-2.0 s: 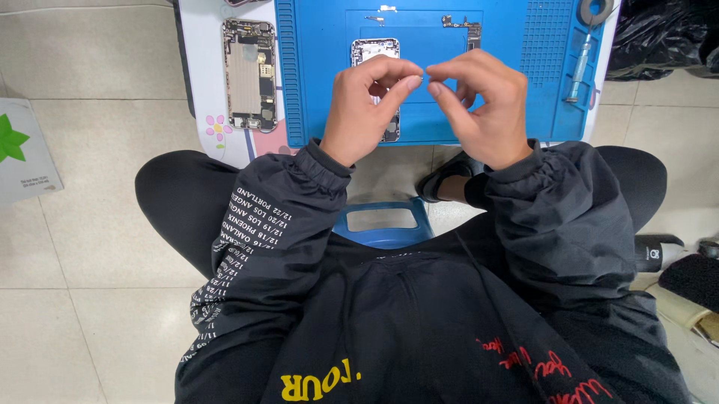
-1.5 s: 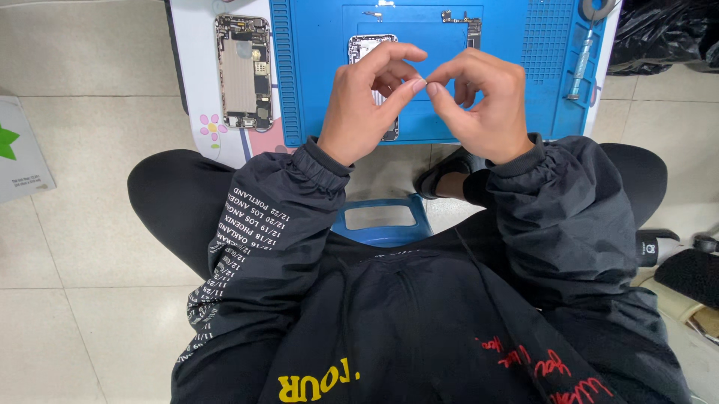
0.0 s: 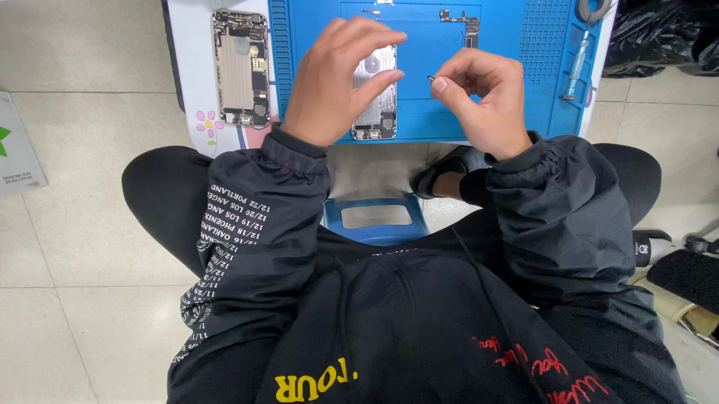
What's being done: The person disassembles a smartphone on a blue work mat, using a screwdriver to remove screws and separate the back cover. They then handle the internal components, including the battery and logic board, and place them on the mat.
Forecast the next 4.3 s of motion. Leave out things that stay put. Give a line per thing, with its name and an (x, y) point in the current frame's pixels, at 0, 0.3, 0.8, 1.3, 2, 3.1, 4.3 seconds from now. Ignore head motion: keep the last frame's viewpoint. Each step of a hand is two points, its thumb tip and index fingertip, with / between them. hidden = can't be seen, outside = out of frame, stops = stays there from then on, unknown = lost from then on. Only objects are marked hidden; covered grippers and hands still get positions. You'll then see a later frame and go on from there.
silver phone back housing: (374, 89) (374, 87) (368, 89) (420, 107) (425, 113) (431, 116) (426, 113)
tiny dark metal bracket: (431, 77) (434, 75) (424, 71) (418, 80) (415, 88) (418, 89) (418, 83)
left hand: (398, 79)/(402, 42) (378, 110)/(382, 33) (380, 60)/(372, 24) (413, 92)/(417, 76) (411, 100)/(416, 83) (413, 94)/(424, 90) (409, 86)/(419, 82)
right hand: (435, 78)/(435, 87) (436, 75)/(437, 82) (430, 73)/(431, 82) (423, 77)/(425, 89) (420, 83)/(422, 94) (420, 78)/(428, 89) (424, 76)/(429, 85)

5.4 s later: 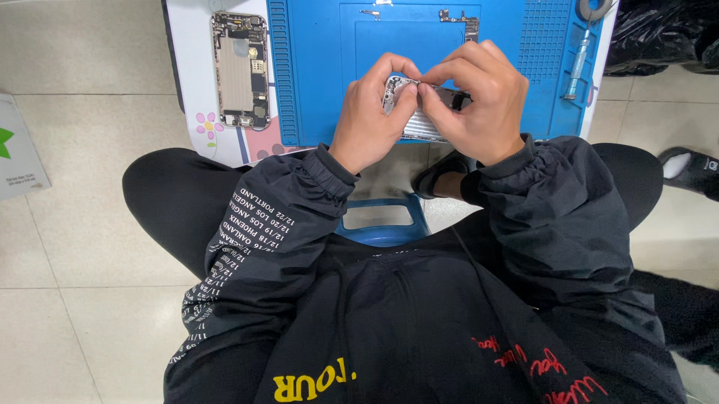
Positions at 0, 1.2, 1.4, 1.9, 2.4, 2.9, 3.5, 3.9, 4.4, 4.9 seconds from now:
silver phone back housing: (425, 112) (424, 110) (423, 110) (420, 109) (422, 105) (426, 98) (412, 103) (395, 85) (390, 85) (378, 74)
left hand: (410, 86)/(416, 82) (411, 85)/(411, 79) (413, 85)/(412, 79) (411, 82)/(411, 77) (407, 79)/(413, 75) (407, 71)/(409, 63) (387, 79)/(388, 66) (372, 68)/(372, 56) (367, 83)/(347, 51) (290, 6)/(289, 6)
right hand: (424, 76)/(425, 85) (426, 78)/(426, 82) (426, 78)/(427, 81) (425, 79)/(426, 80) (425, 78)/(426, 79) (433, 69)/(429, 71) (427, 71)/(427, 78) (399, 68)/(405, 60) (400, 113)/(405, 69) (387, 103)/(393, 61)

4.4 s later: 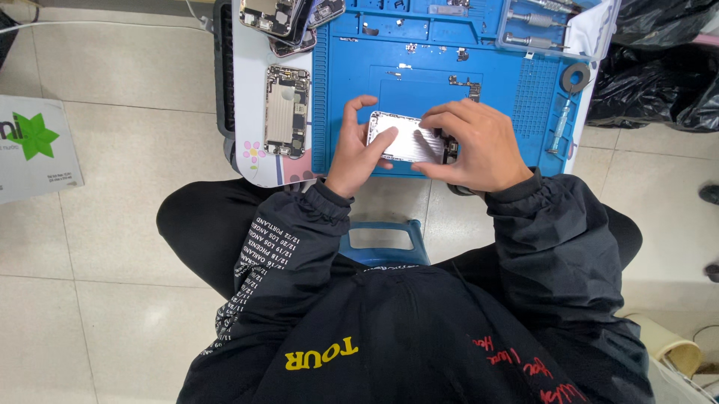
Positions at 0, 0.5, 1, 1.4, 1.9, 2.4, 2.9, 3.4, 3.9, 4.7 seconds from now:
silver phone back housing: (409, 138) (399, 126) (398, 128) (403, 126) (405, 129) (405, 129) (405, 129) (405, 129) (397, 128) (394, 127)
tiny dark phone component: hidden hidden hidden hidden hidden hidden (401, 68) (410, 102) (391, 106) (386, 108)
left hand: (390, 131)/(375, 104) (336, 71)/(335, 70) (331, 48)/(335, 60) (327, 50)/(336, 70) (329, 47)/(333, 51) (319, 46)/(334, 64) (400, 63)/(404, 69) (396, 109)/(408, 108) (368, 117)/(366, 102) (375, 138)/(370, 114)
right hand: (415, 159)/(421, 127) (404, 147)/(411, 115) (402, 151)/(408, 115) (402, 147)/(416, 117) (411, 120)/(421, 101) (417, 112)/(427, 101) (431, 94)/(423, 74) (416, 103)/(408, 102) (395, 106)/(393, 103) (393, 104)/(393, 109)

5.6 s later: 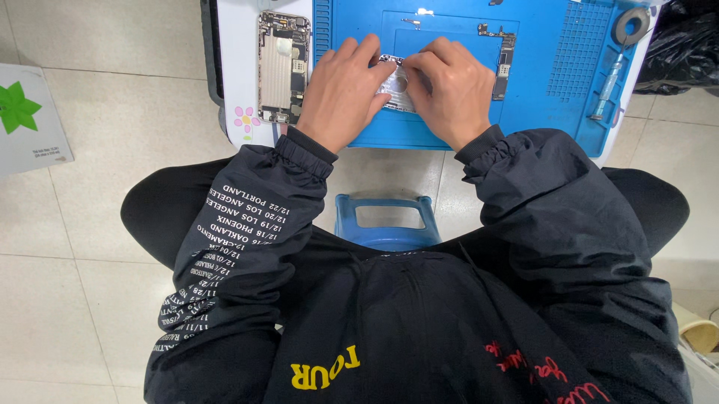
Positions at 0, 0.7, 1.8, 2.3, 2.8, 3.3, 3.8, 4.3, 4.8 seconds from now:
left hand: (385, 94)/(380, 74) (390, 95)/(393, 61) (390, 96)/(393, 60) (390, 94)/(394, 60) (388, 74)/(388, 49) (387, 54)/(394, 57) (382, 54)/(396, 52) (384, 50)/(395, 54) (396, 53)/(388, 68)

